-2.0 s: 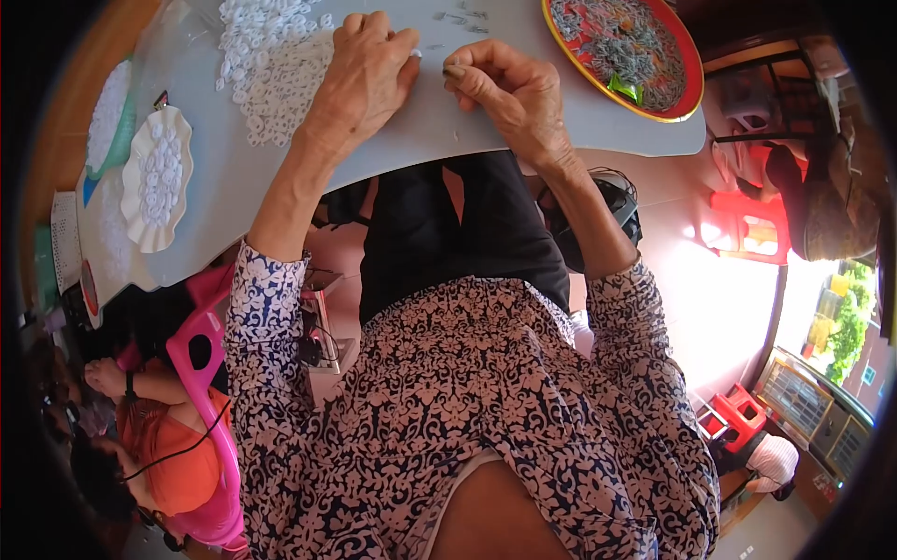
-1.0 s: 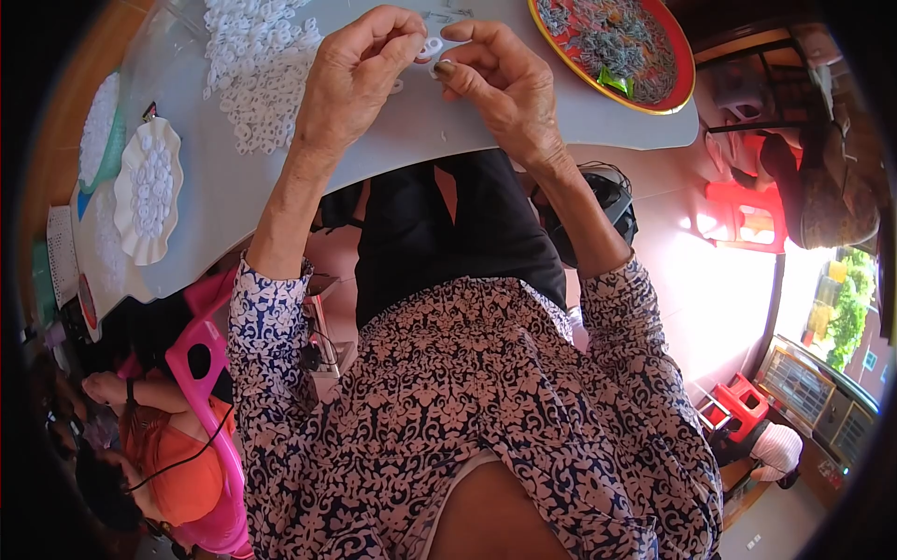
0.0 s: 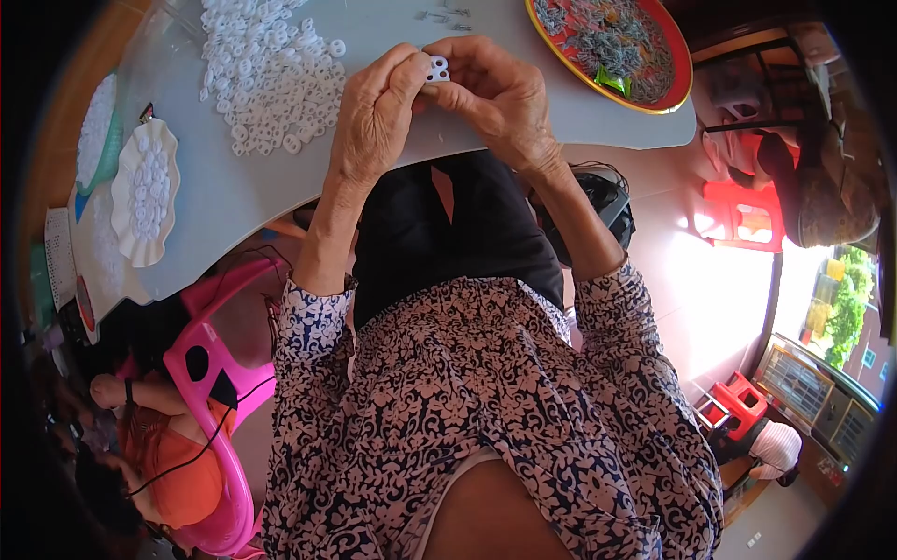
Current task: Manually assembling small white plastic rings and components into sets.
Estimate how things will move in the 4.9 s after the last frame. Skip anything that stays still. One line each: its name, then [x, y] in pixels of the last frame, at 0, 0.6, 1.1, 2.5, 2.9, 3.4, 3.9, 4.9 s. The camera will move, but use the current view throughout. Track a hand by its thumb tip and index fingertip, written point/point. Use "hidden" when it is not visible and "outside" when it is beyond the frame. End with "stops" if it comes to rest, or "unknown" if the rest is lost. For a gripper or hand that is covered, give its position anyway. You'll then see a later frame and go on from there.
white oval plastic shell: [437, 66] [445, 87] [439, 69] hidden hidden hidden hidden hidden
white two-hole plastic insert: [352, 129] [352, 129] [352, 129] [352, 129] [352, 129] hidden hidden [399, 81]
left hand: [423, 54]/[420, 72] [429, 72]/[423, 91] [433, 71]/[429, 87] [459, 129]/[450, 127] [338, 137]/[337, 122] [356, 134]/[352, 122] [357, 138]/[349, 130] [395, 88]/[397, 83]
right hand: [429, 91]/[428, 56] [430, 99]/[443, 81] [448, 66]/[439, 66] [434, 44]/[438, 42] [428, 61]/[435, 59] [426, 63]/[418, 59] [433, 72]/[429, 66] [415, 87]/[409, 85]

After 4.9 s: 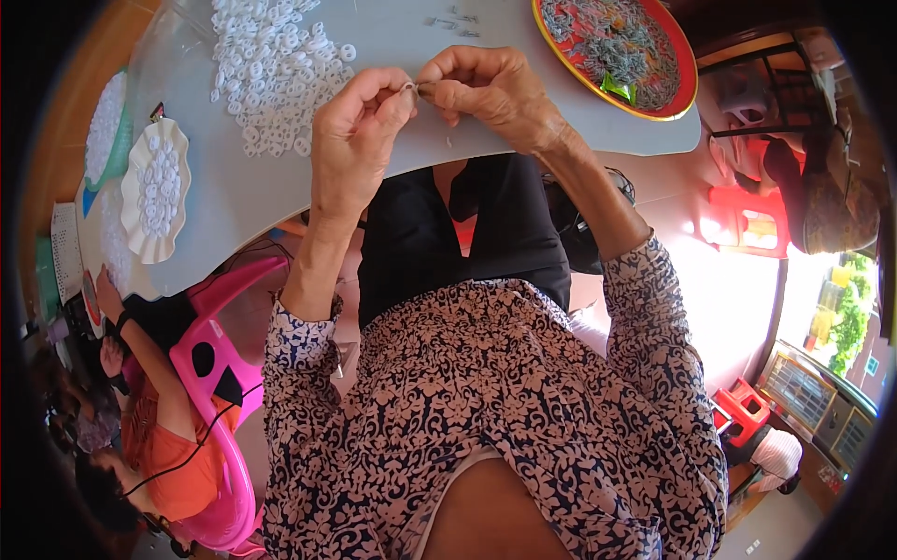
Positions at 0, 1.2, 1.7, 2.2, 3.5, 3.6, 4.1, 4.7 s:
white oval plastic shell: [402, 90] [402, 90] [402, 90] [402, 90] [402, 90] [402, 90] [437, 75] [474, 61]
white two-hole plastic insert: [412, 87] [429, 83] [429, 89] [436, 95] [452, 61] [446, 62] [452, 60] [527, 36]
small metal spring: [423, 88] [437, 74] [436, 79] [434, 89] hidden hidden hidden hidden
left hand: [408, 94]/[410, 89] [423, 85]/[432, 83] [426, 91]/[432, 94] [439, 100]/[443, 103] [395, 92]/[398, 73] [394, 96]/[396, 80] [408, 81]/[409, 71] [464, 70]/[470, 38]
right hand: [428, 93]/[422, 91] [448, 75]/[444, 50] [448, 77]/[437, 72] [438, 77]/[436, 84] [463, 56]/[450, 59] [457, 59]/[444, 62] [461, 54]/[444, 58] [545, 40]/[529, 31]

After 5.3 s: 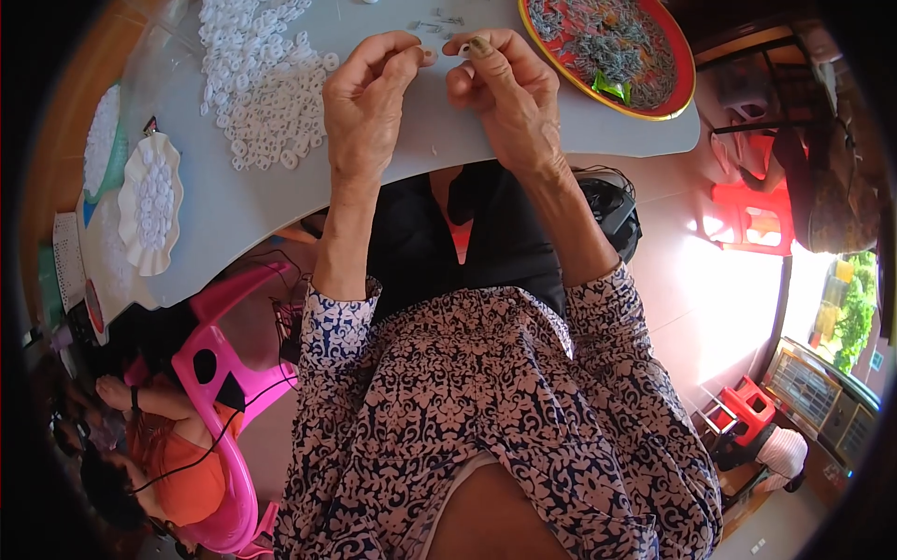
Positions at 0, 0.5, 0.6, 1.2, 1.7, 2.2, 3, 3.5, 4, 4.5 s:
white oval plastic shell: [426, 56] [440, 59] [424, 54] [429, 67] [405, 61] [413, 55] [423, 61] [419, 69] [421, 70] [428, 76]
white two-hole plastic insert: [467, 49] [458, 53] [454, 55] [452, 54] [429, 76] [428, 76] [427, 74] [419, 81] [421, 79] hidden
left hand: [411, 49]/[420, 42] [423, 63]/[427, 68] [413, 56]/[425, 65] [417, 69]/[415, 63] [391, 45]/[399, 41] [403, 37]/[409, 35] [406, 58]/[413, 72] [399, 60]/[402, 80] [403, 58]/[409, 75] [407, 61]/[416, 86]
right hand: [481, 44]/[458, 49] [470, 47]/[450, 48] [468, 52]/[450, 47] [465, 53]/[458, 34] [439, 72]/[438, 53] [437, 72]/[439, 54] [428, 83]/[429, 50] [412, 93]/[414, 62] [413, 94]/[422, 63] [419, 91]/[427, 72]

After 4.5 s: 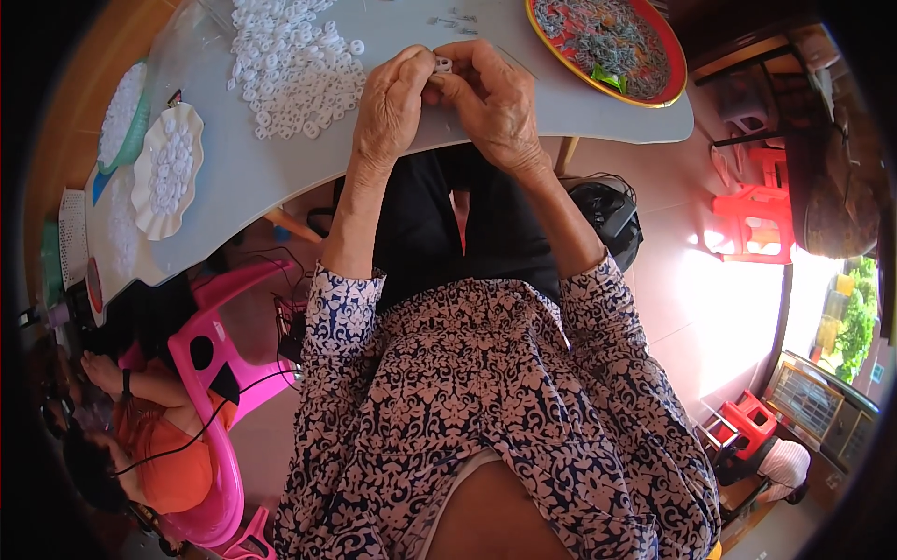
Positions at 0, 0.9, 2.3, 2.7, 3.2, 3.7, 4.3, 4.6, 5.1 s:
left hand: [425, 50]/[431, 76] [432, 61]/[439, 91] [447, 75]/[443, 101] [442, 73]/[440, 96] [440, 76]/[440, 95] [444, 80]/[446, 99] [454, 85]/[459, 100] stops
right hand: [434, 78]/[443, 61] [464, 58]/[446, 66] [457, 20]/[455, 16] [455, 23]/[445, 21] [456, 6]/[445, 1] outside [476, 13]/[475, 12] [472, 22]/[472, 21] [456, 15]/[457, 18]

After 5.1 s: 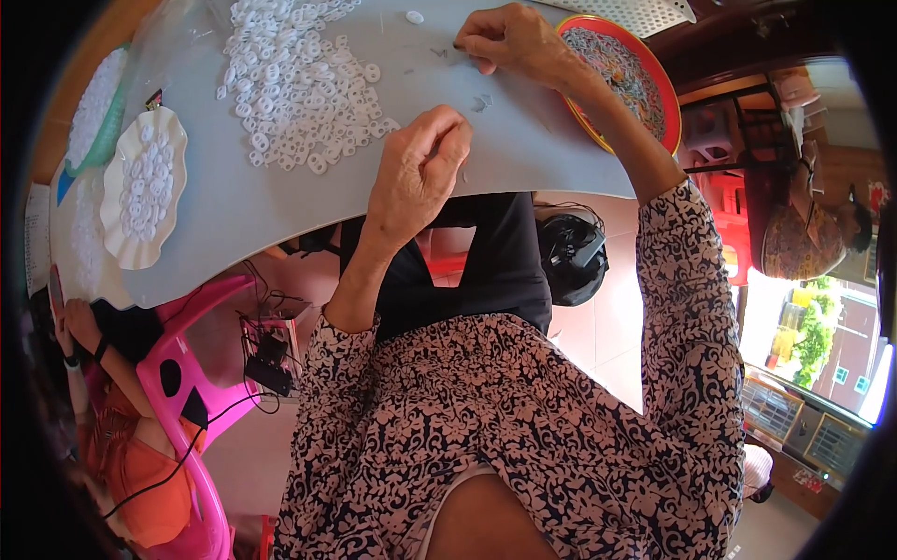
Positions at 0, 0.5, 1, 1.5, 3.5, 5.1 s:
white oval plastic shell: [371, 73] [370, 77] [394, 100] stops
white two-hole plastic insert: hidden hidden hidden [372, 101] [435, 123] [459, 131]
small metal spring: hidden hidden hidden hidden [412, 69] [466, 124]
left hand: [464, 130]/[461, 141] [468, 130]/[467, 145] [472, 140]/[466, 147] [480, 147]/[473, 149] [432, 128]/[434, 137] [458, 130]/[458, 141]
right hand: [464, 47]/[462, 49] [382, 74]/[376, 63] [382, 86]/[377, 82] [381, 95]/[380, 89] [427, 62]/[424, 61] [476, 121]/[471, 102]

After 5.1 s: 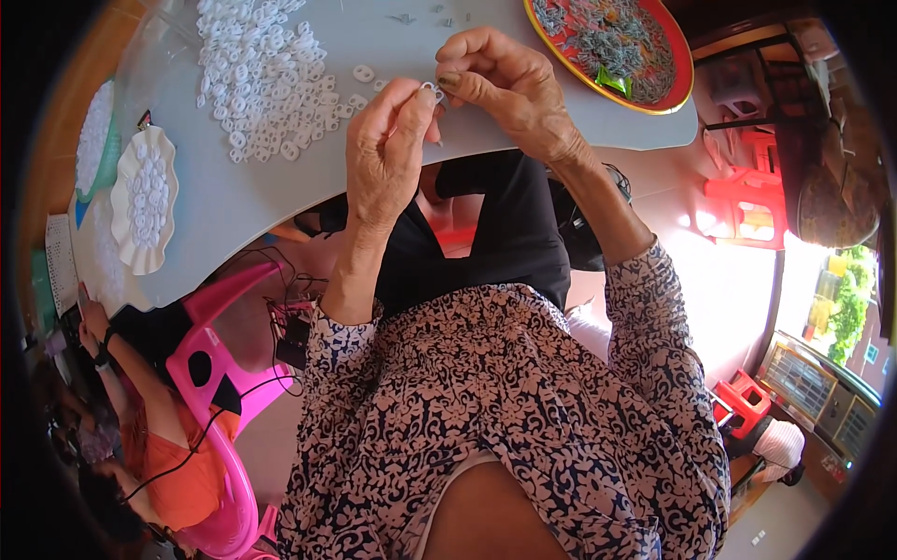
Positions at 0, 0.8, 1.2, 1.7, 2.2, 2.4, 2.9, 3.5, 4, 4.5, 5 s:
white oval plastic shell: [363, 74] [363, 74] [363, 74] [363, 74] [361, 66] [362, 59] [372, 52] [432, 65] [424, 55] stops
white two-hole plastic insert: [432, 92] [437, 86] [433, 91] [431, 83] [435, 85] [434, 83] [437, 79] [456, 57] [454, 56] [438, 74] [439, 74]
left hand: [428, 91]/[434, 103] [443, 95]/[439, 108] [435, 96]/[436, 107] [424, 88]/[430, 94] [349, 77]/[362, 58] [350, 74]/[359, 55] [369, 65]/[364, 54] [422, 74]/[428, 30] [417, 53]/[429, 72] [407, 45]/[424, 64] [416, 47]/[424, 68]
right hand: [449, 79]/[442, 60] [442, 78]/[442, 82] [446, 72]/[440, 82] [442, 77]/[435, 82] [438, 73]/[434, 74] [436, 75]/[430, 76] [441, 73]/[433, 74] [465, 52]/[444, 58] [467, 53]/[449, 47] [445, 72]/[444, 56] [447, 70]/[445, 45]

